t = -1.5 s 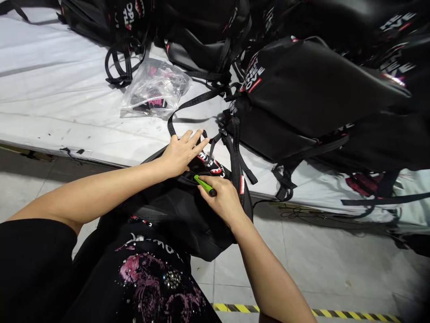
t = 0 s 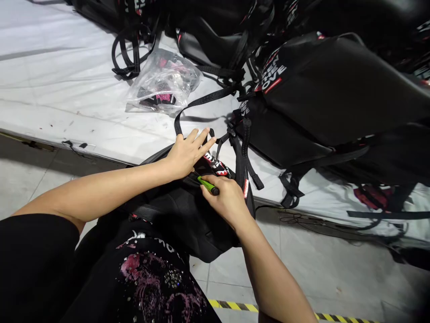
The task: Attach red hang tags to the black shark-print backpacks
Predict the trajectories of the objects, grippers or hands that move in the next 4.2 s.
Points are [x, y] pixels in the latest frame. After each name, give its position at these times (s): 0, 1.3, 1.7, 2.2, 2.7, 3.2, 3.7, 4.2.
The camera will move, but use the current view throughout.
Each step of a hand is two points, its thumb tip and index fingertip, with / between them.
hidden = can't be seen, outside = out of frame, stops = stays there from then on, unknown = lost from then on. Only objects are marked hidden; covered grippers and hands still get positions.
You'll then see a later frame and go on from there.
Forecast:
black shark-print backpack: [191, 211] [187, 213] [182, 214] [179, 216] [180, 212] [177, 213] [177, 213] [174, 212]
green and black hand tool: [208, 186] [180, 193] [179, 186] [181, 185] [180, 182] [174, 181] [172, 182] [176, 184]
left hand: [194, 167]/[214, 138] [155, 164]/[181, 132] [158, 174]/[180, 132] [159, 166]/[182, 137] [149, 164]/[178, 136] [155, 165]/[163, 130] stops
right hand: [201, 185]/[198, 178] [174, 192]/[173, 187] [174, 187]/[172, 179] [174, 186]/[174, 178] [173, 182]/[173, 175] [166, 183]/[165, 174] [165, 182]/[164, 173] [167, 188]/[166, 175]

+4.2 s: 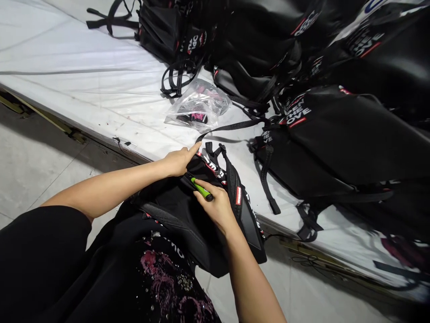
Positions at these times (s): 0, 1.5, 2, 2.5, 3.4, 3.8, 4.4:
black shark-print backpack: [196, 215] [196, 217] [198, 212] [201, 212] [207, 227] [208, 225] [205, 217]
green and black hand tool: [203, 190] [200, 189] [211, 191] [224, 197] [239, 200] [234, 200] hidden
small pink and black label: hidden hidden [197, 114] [198, 115] [221, 180] [218, 184] hidden
left hand: [184, 170]/[199, 143] [185, 171]/[199, 144] [184, 122]/[192, 115] [187, 114]/[186, 115] [212, 177]/[216, 176] [213, 180]/[216, 178] [182, 181]/[187, 176]
right hand: [194, 192]/[194, 181] [194, 188]/[190, 178] [206, 192]/[204, 180] [220, 197]/[220, 186] [229, 186]/[226, 182] [226, 189]/[220, 183] [216, 187]/[208, 182]

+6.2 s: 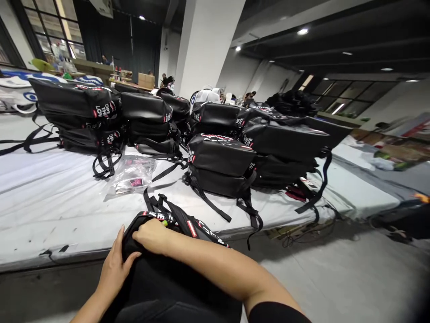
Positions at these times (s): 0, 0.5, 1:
black shark-print backpack: [171, 274] [182, 269] outside
green and black hand tool: [165, 223] [208, 288] hidden
left hand: [136, 248]/[121, 226] [156, 260]/[157, 247] unknown
right hand: [142, 239]/[141, 241] [208, 300]/[199, 294] [292, 214]/[279, 209]

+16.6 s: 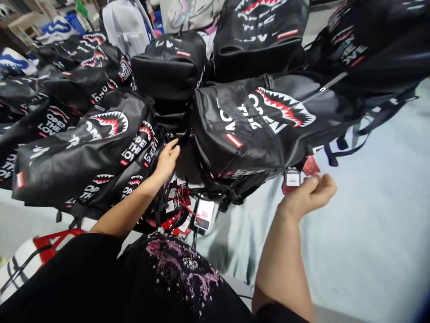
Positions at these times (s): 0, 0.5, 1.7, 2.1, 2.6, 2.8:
bunch of red hang tags: [176, 208] [163, 222] [177, 210] [176, 211] [177, 211] [179, 214]
stack of white and black cards: [204, 214] [197, 216] [199, 218] [196, 214] [198, 216] [207, 225]
left hand: [178, 148]/[177, 140] [143, 221]/[150, 213] [180, 213]/[181, 212] [176, 210]/[179, 209] [178, 212]/[181, 211] [183, 212]/[185, 212]
right hand: [306, 188]/[315, 182] [192, 218]/[192, 211] [195, 224]/[209, 214] [190, 217]/[209, 212] [194, 225]/[210, 214] [210, 238]/[220, 222]

